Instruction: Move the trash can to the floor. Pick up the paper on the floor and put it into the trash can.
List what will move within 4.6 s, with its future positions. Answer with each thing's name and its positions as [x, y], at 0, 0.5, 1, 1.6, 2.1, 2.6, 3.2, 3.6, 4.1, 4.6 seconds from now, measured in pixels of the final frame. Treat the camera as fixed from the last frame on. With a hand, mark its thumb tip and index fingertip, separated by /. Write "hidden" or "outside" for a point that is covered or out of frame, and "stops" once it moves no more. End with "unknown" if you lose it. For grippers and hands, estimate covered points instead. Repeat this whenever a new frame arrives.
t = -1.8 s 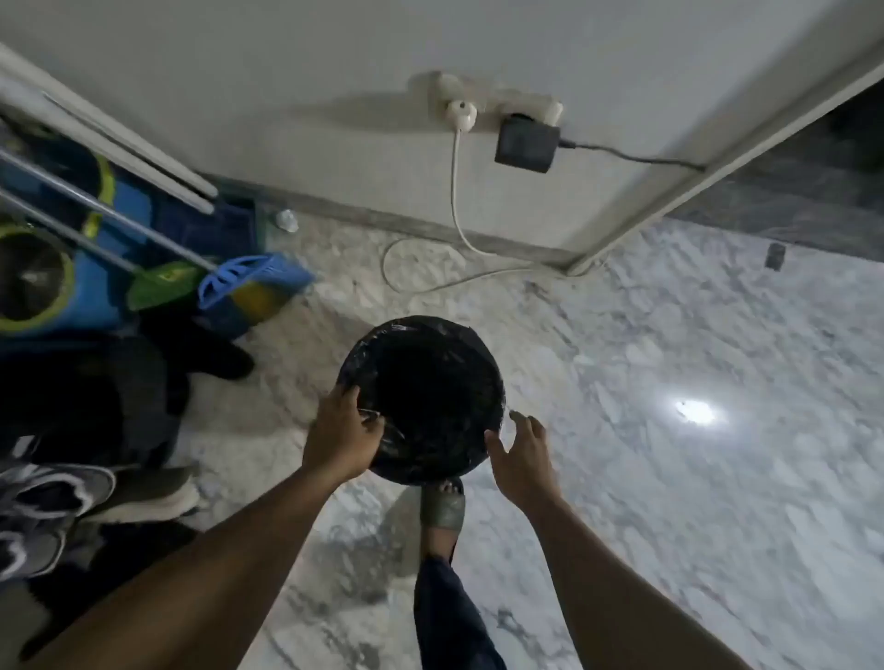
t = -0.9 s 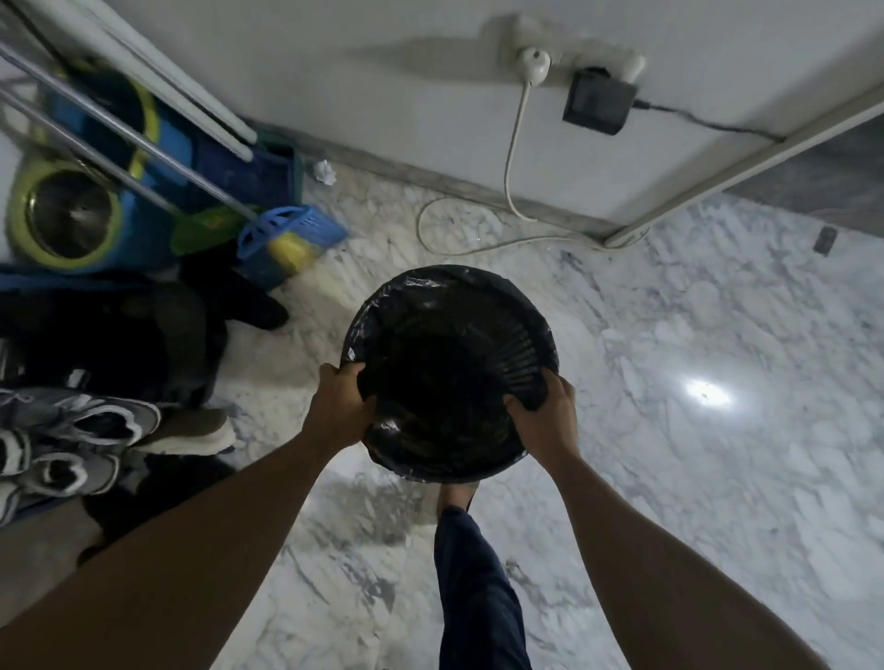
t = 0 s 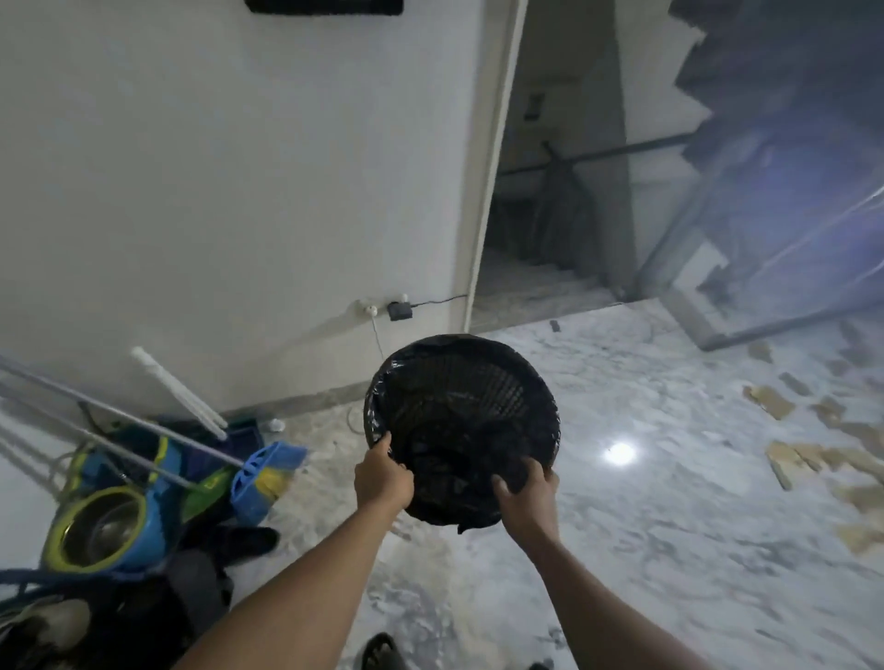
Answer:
black mesh trash can with liner: [461, 430] [816, 532] outside outside outside outside outside outside outside outside
left hand: [397, 465]/[387, 428] [758, 547]/[746, 497] outside outside outside outside outside outside [796, 465]/[803, 441] [794, 457]/[791, 446]
right hand: [495, 475]/[515, 457] [870, 646]/[878, 618] outside outside outside outside outside outside [808, 444]/[820, 448] [820, 453]/[822, 453]

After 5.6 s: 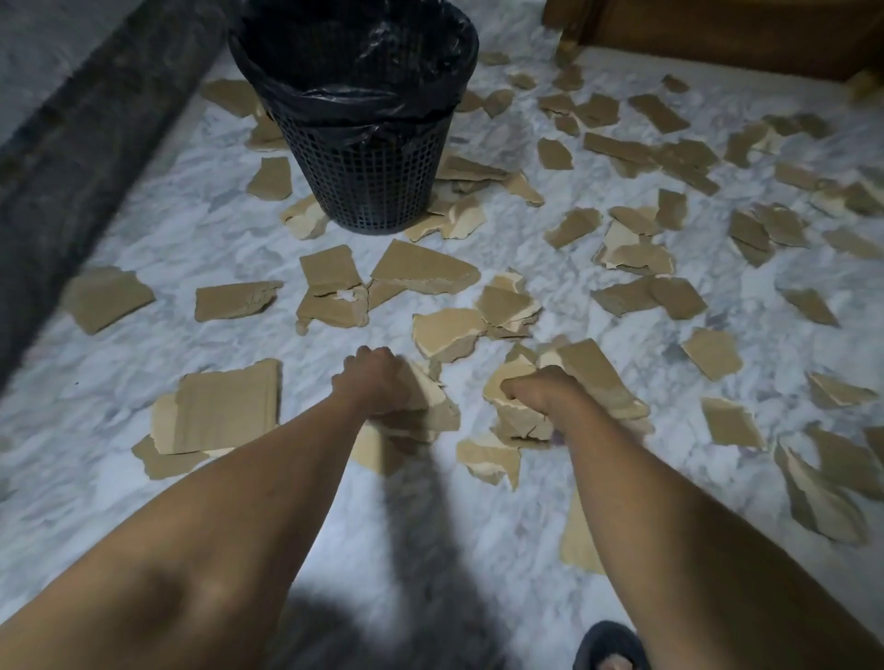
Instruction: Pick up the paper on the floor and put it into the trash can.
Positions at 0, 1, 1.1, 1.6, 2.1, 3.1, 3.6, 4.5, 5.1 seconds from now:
bunch of torn cardboard scraps: [410, 410] [397, 486] [394, 489] [479, 461] [495, 519] [454, 492] [404, 450] [449, 418] [428, 367]
bunch of torn cardboard scraps: [519, 401] [473, 466] [470, 472] [564, 398] [522, 391] [498, 387] [489, 374] [526, 399] [496, 332]
left hand: [417, 391]/[390, 368] [402, 467]/[386, 447] [403, 464]/[388, 448] [490, 457]/[478, 407] [519, 510]/[527, 489] [462, 476]/[465, 442] [409, 436]/[396, 391] [457, 408]/[430, 371] [433, 359]/[397, 305]
right hand: [505, 392]/[527, 390] [455, 476]/[478, 435] [450, 479]/[472, 447] [536, 378]/[570, 375] [513, 388]/[543, 379] [482, 404]/[507, 365] [472, 389]/[494, 342] [501, 392]/[544, 371] [471, 336]/[509, 299]

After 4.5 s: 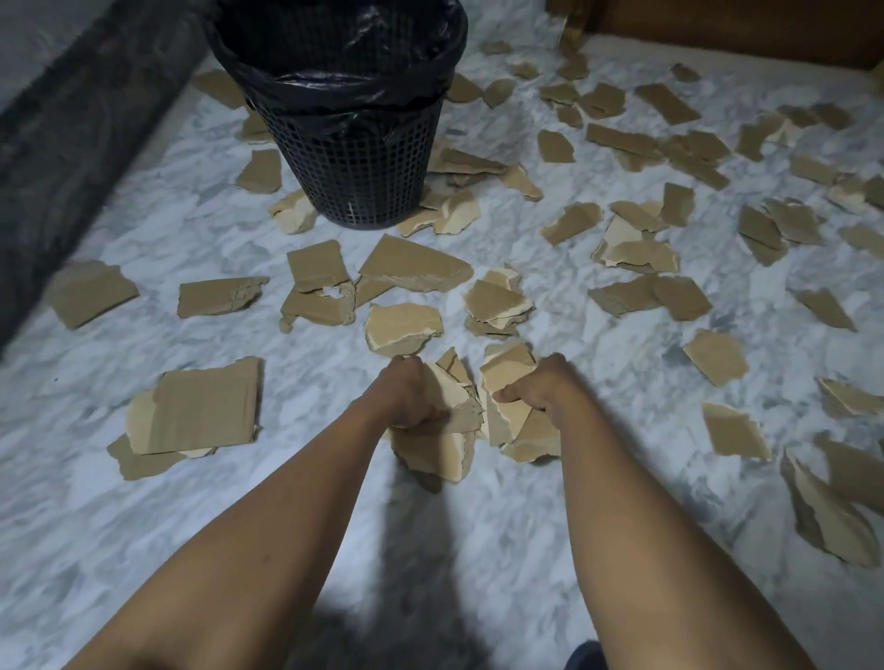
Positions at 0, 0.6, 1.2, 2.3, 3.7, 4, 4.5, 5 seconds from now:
bunch of torn cardboard scraps: [437, 421] [417, 366] [414, 375] [235, 420] [66, 534] [63, 548] [113, 510] [262, 439]
bunch of torn cardboard scraps: [515, 403] [488, 334] [465, 333] [450, 347] [207, 420] [222, 430] [263, 394] [380, 388]
left hand: [442, 412]/[417, 372] [421, 359]/[386, 303] [411, 367]/[374, 332] [249, 399]/[179, 397] [82, 508]/[44, 485] [68, 519]/[31, 503] [109, 485]/[82, 468] [259, 422]/[235, 393]
right hand: [489, 395]/[536, 374] [461, 336]/[502, 298] [451, 346]/[468, 305] [427, 332]/[452, 314] [169, 428]/[205, 376] [194, 438]/[223, 392] [220, 405]/[243, 354] [339, 375]/[369, 356]

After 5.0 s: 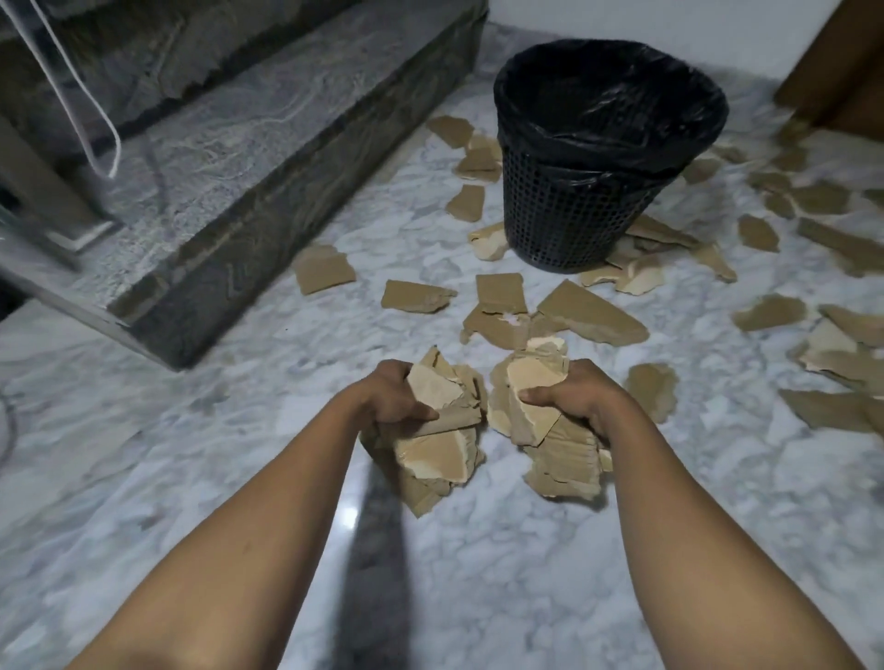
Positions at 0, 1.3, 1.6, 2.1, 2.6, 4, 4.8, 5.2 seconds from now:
bunch of torn cardboard scraps: [431, 430] [476, 415] [469, 450] [467, 438] [469, 447] [413, 387] [400, 327] [412, 334]
bunch of torn cardboard scraps: [548, 419] [589, 400] [574, 408] [579, 436] [578, 424] [587, 387] [539, 430] [511, 338]
left hand: [437, 414]/[417, 382] [490, 378]/[484, 382] [481, 432]/[486, 381] [486, 421]/[477, 364] [483, 426]/[461, 380] [405, 378]/[383, 381] [396, 318]/[375, 317] [420, 318]/[403, 267]
right hand: [516, 395]/[541, 386] [547, 385]/[583, 347] [545, 392]/[593, 344] [544, 428]/[592, 381] [542, 423]/[579, 379] [556, 360]/[596, 348] [510, 424]/[543, 389] [486, 324]/[512, 303]

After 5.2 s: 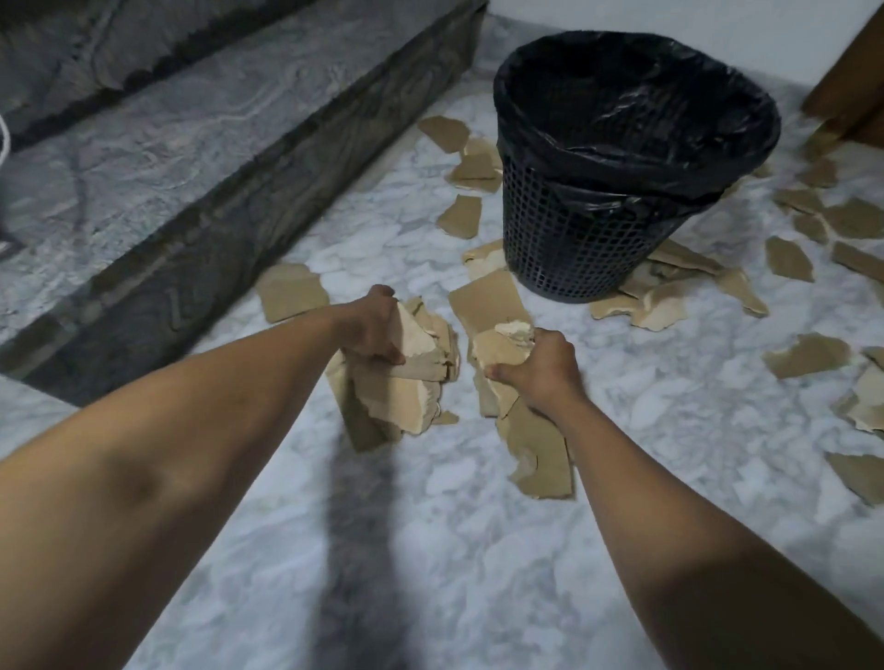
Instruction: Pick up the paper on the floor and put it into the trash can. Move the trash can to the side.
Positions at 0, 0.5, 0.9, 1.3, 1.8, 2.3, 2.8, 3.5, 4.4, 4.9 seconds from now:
black mesh trash can with liner: [617, 163] [617, 163] [617, 163] [617, 163] [617, 163] [617, 163] [617, 163] [617, 163] outside outside
bunch of torn cardboard scraps: [396, 373] [396, 366] [301, 320] [304, 332] [348, 430] [417, 312] outside outside stops
bunch of torn cardboard scraps: [514, 384] [507, 368] [510, 373] [511, 374] [516, 461] [592, 327] outside outside stops
left hand: [406, 358]/[388, 295] [406, 355]/[389, 328] [307, 303]/[278, 269] [310, 319]/[290, 321] [358, 405]/[323, 409] [412, 307]/[389, 307] outside [612, 87]/[576, 64] outside outside
right hand: [484, 372]/[515, 344] [471, 358]/[510, 318] [473, 356]/[517, 316] [473, 358]/[512, 323] [471, 448]/[518, 406] [569, 299]/[603, 273] outside [686, 69]/[723, 83] outside outside

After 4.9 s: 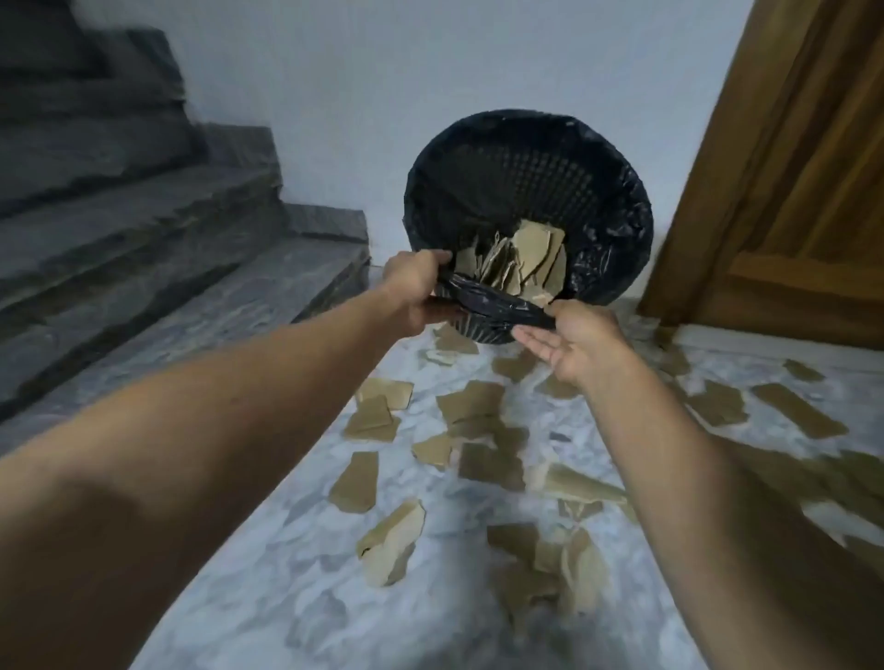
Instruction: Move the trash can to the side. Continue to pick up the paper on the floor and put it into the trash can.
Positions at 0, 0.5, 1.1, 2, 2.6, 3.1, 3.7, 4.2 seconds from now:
black mesh trash can with liner: [525, 228] [349, 253] [328, 272] [349, 384] stops
small handful of pale cardboard scraps: [391, 543] [391, 543] [391, 543] [399, 538] [412, 545] [399, 551] [464, 611] [449, 594]
small handful of brown cardboard scraps: [564, 569] [564, 569] [564, 569] [564, 569] [564, 569] [564, 569] [517, 579] [514, 552]
left hand: [446, 259]/[449, 266] [346, 297]/[348, 301] [346, 278]/[351, 282] [383, 595]/[378, 559] [415, 579]/[392, 520] [411, 547]/[394, 545] [461, 657]/[453, 575] [448, 603]/[441, 581]
right hand: [542, 312]/[539, 309] [414, 314]/[418, 311] [395, 295]/[399, 282] outside [475, 626]/[480, 628] [429, 620]/[438, 627] [499, 593]/[532, 579] [511, 560]/[530, 565]

